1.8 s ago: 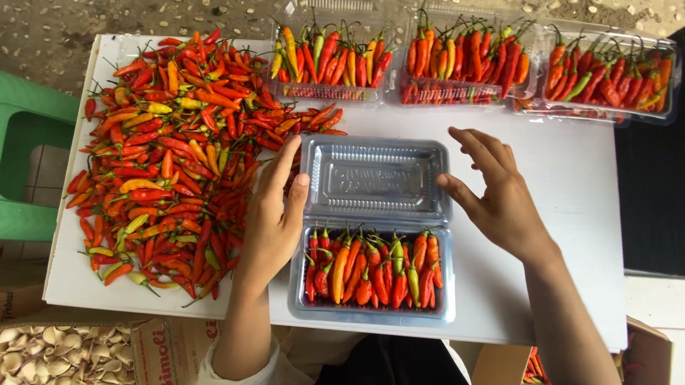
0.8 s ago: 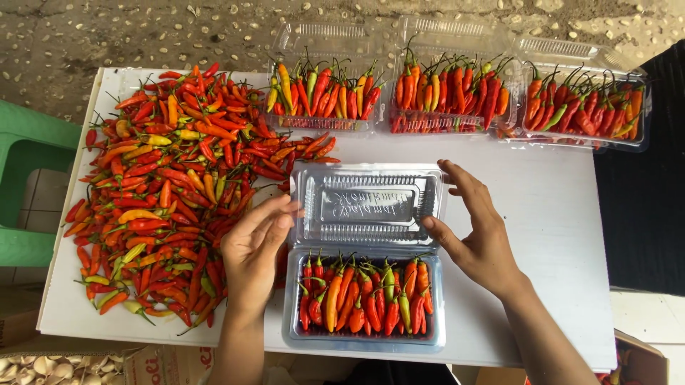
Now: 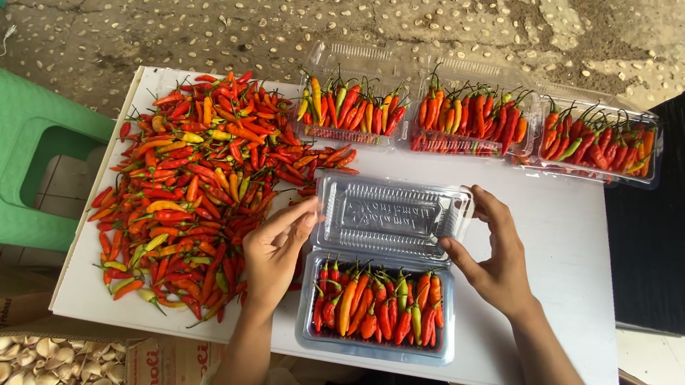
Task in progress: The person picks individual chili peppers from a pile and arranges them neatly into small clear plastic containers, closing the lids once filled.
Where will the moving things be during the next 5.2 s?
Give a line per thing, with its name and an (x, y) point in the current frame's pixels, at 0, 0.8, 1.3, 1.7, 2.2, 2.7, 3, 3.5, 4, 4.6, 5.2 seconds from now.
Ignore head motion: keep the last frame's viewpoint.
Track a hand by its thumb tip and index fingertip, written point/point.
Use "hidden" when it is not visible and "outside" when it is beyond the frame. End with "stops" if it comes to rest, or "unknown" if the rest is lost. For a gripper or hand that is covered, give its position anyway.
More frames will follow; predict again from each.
clear clamshell box of chilies: (378, 304) (379, 308) (377, 307) (379, 313) (375, 315) (550, 220) outside outside outside outside outside
clear clamshell box of red chilies with one green: (597, 143) (597, 143) (597, 143) (597, 143) (597, 143) (597, 143) (597, 143) (597, 143) (559, 145) (617, 145) (610, 147)
left hand: (316, 221)/(318, 201) (331, 281)/(333, 252) (344, 310)/(326, 259) (352, 326)/(324, 284) (326, 302)/(316, 255) (545, 202)/(504, 167) (621, 54)/(614, 33) (570, 53)/(545, 38) (554, 66)/(510, 68) (603, 26)/(606, 22) (563, 168)/(565, 155)
right hand: (448, 239)/(480, 188) (467, 322)/(438, 290) (427, 315)/(426, 257) (430, 322)/(425, 265) (465, 304)/(449, 268) (577, 215)/(559, 190) outside outside outside outside outside

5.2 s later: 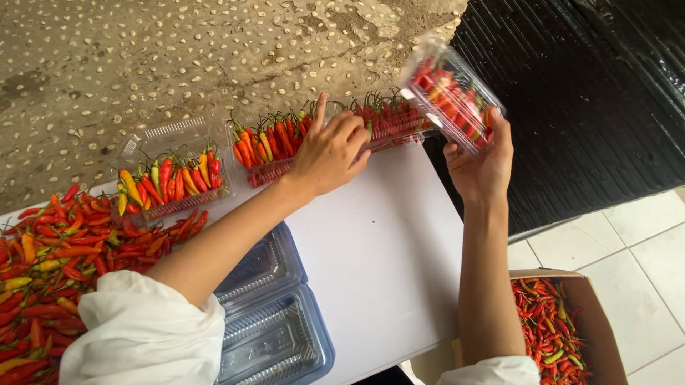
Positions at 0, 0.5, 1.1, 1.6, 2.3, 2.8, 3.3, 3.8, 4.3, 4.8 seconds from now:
clear clamshell box of chilies: (454, 98) (406, 94) (393, 100) (388, 100) (393, 109) (388, 104) stops
clear clamshell box of red chilies with one green: (387, 120) (384, 133) stops
left hand: (369, 149)/(366, 138) (335, 81)/(347, 106) (345, 112)/(339, 105) (342, 121)/(325, 100) (322, 154)/(301, 121) (194, 245)/(196, 186) (348, 128)/(340, 142) (336, 99)/(336, 103) (294, 95)/(290, 81) outside
right hand: (494, 103)/(473, 114) (442, 73)/(438, 86) (434, 80)/(437, 87) (424, 82)/(424, 79) (476, 73)/(454, 74) (439, 89)/(445, 83) (446, 93)/(433, 85) (443, 97)/(429, 87) (452, 96)/(446, 84) (421, 127)/(409, 137)

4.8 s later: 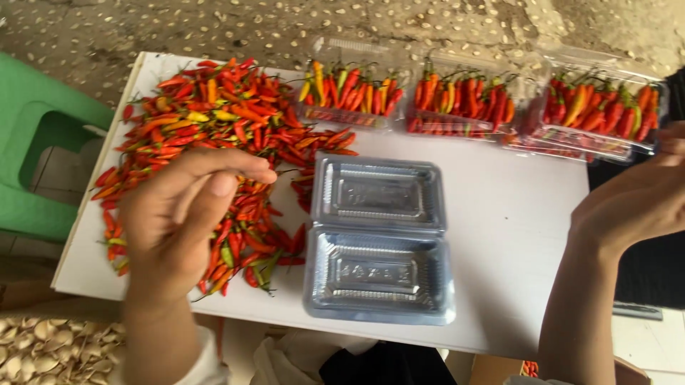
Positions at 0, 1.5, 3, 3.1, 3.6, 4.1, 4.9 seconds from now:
stack of open clear clamshell containers: (380, 231) (376, 258) stops
plump orange-red chili: hidden hidden hidden hidden (351, 159) (348, 151) (334, 227)
left hand: (226, 181)/(253, 165) (342, 227)/(336, 191) (340, 161)/(355, 146) (345, 167)/(361, 151) (347, 167)/(357, 159) (351, 146)/(356, 141) (341, 215)/(344, 210)
right hand: outside/(674, 155) (402, 222)/(392, 198) (365, 175)/(377, 176) (365, 176)/(376, 175) (365, 173)/(370, 165) (360, 173)/(365, 166) (379, 164)/(379, 157)

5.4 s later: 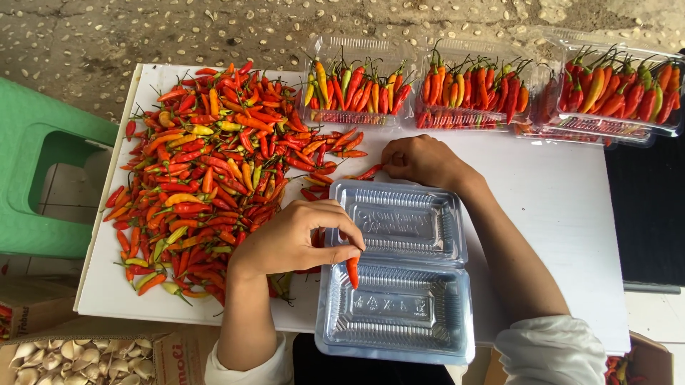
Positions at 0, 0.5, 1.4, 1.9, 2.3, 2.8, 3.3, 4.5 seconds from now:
plump orange-red chili: (353, 272) (344, 298) (342, 311) stops
slender red chili: (370, 172) (395, 169) (351, 306) stops
left hand: (360, 254)/(362, 249) (348, 282)/(353, 283) (343, 290)/(348, 289) (347, 257)/(340, 258) (346, 244)/(342, 243) (351, 243)/(347, 244) (348, 230)/(343, 234) (321, 167)/(323, 160)
right hand: (382, 171)/(382, 162) (424, 162)/(419, 150) (353, 281)/(362, 270) (348, 283)/(362, 273) (345, 288)/(357, 278) (365, 290)/(376, 283) (350, 298)/(362, 285) (349, 166)/(338, 160)

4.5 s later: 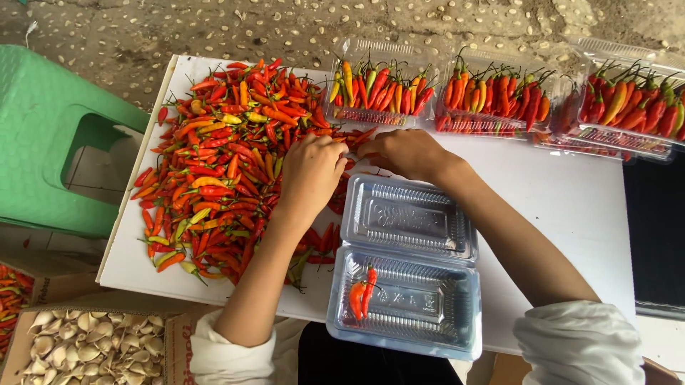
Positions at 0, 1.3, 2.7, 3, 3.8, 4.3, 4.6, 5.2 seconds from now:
small red chili: hidden (369, 255) (375, 298) (374, 302) stops
short orange-red chili: hidden (407, 283) hidden (403, 293) (382, 291) (378, 304) (381, 303) (380, 298)
left hand: (343, 161)/(345, 154) (367, 246)/(368, 246) (381, 266)/(385, 251) (379, 286)/(378, 275) (375, 281)/(368, 277) (364, 279)/(363, 275) (354, 270)/(362, 268) (349, 264)/(356, 271)
right hand: (370, 162)/(359, 156) (423, 277)/(413, 274) (398, 272)/(396, 267) (407, 296)/(395, 289) (427, 271)/(388, 270) (409, 280)/(392, 283) (425, 279)/(411, 284) (404, 271)/(390, 271)

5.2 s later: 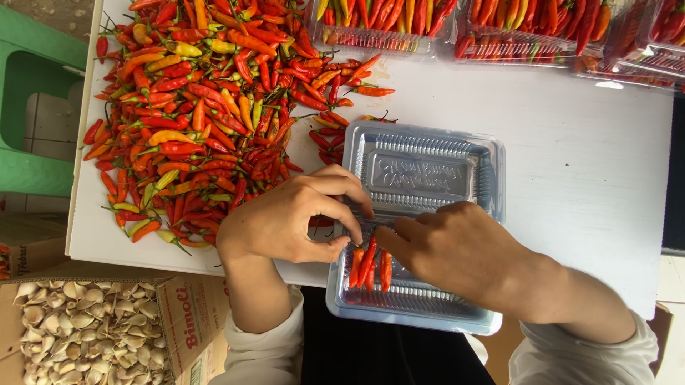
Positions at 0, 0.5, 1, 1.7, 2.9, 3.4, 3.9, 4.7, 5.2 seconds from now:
left hand: (349, 237)/(357, 246) (362, 262)/(357, 244) (361, 267)/(358, 253) (363, 262)/(360, 248) (359, 265)/(363, 257) (357, 270)/(362, 267) (296, 155)/(305, 144) (291, 226)/(291, 211) (292, 221)/(293, 218)
right hand: (413, 237)/(396, 239) (395, 245)/(375, 250) (406, 242)/(385, 242) (437, 243)/(425, 250) (396, 265)/(398, 253) (396, 265)/(400, 256) (393, 273)/(405, 257) (349, 282)/(353, 262) (309, 216)/(321, 205)

